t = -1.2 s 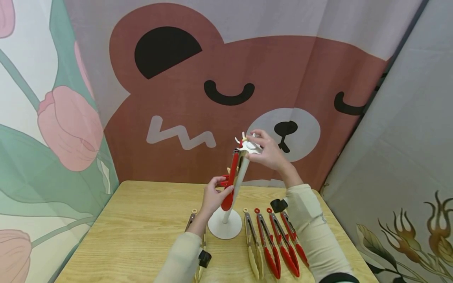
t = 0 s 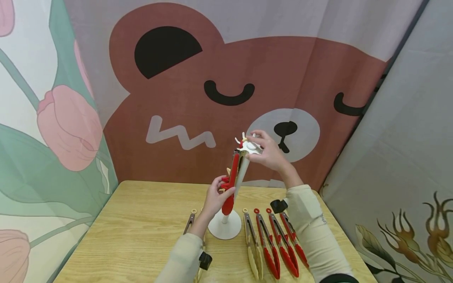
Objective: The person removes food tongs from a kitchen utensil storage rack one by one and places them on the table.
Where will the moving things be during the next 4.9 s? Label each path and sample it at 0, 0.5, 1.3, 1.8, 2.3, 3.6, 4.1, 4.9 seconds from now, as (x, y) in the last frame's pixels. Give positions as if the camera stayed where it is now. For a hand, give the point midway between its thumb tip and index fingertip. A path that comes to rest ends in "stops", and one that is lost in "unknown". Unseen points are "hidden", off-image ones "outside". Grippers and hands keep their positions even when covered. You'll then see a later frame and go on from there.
red food tongs: (231, 180) (230, 179) (228, 176) (224, 174) (222, 174) (199, 187) (188, 190) (177, 200)
left hand: (233, 182) (231, 181) (228, 177) (225, 175) (221, 175) (198, 191) (187, 195) (176, 203)

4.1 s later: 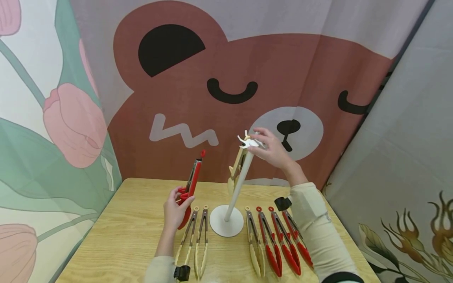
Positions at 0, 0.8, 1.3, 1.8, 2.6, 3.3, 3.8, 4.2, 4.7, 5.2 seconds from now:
red food tongs: (191, 188) (179, 198) (176, 203) (173, 210) (172, 220) (172, 226) (172, 229) stops
left hand: (189, 192) (179, 201) (176, 207) (173, 214) (171, 223) (172, 230) (173, 234) stops

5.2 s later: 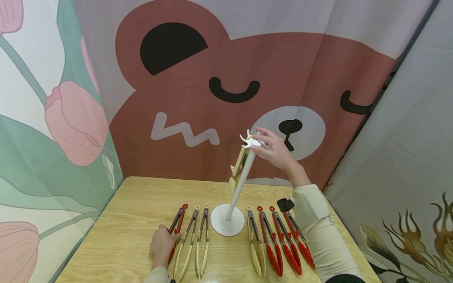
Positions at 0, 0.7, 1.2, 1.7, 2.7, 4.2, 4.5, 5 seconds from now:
left hand: (175, 236) (176, 237) (176, 237) (177, 233) (184, 211) (206, 186) (207, 184) (210, 182)

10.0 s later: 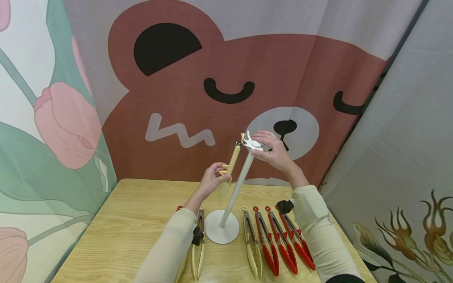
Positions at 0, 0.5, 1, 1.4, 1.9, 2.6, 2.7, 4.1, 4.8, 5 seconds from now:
cream food tongs: (230, 167) (228, 166) (226, 165) (225, 165) (222, 161) (210, 163) (208, 164) (182, 179) (173, 188) (170, 192)
left hand: (230, 171) (229, 170) (226, 169) (225, 167) (221, 165) (207, 169) (205, 171) (181, 187) (172, 196) (170, 199)

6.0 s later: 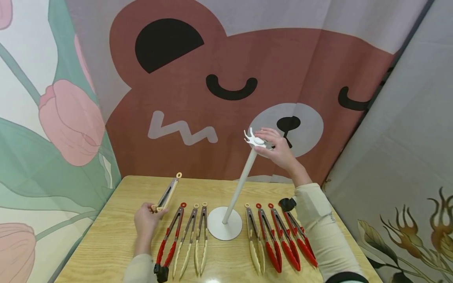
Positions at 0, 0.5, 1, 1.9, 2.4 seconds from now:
cream food tongs: (163, 202) (161, 211) (159, 218) (157, 226) (157, 229)
left hand: (162, 210) (161, 218) (158, 224) (156, 232) (157, 233)

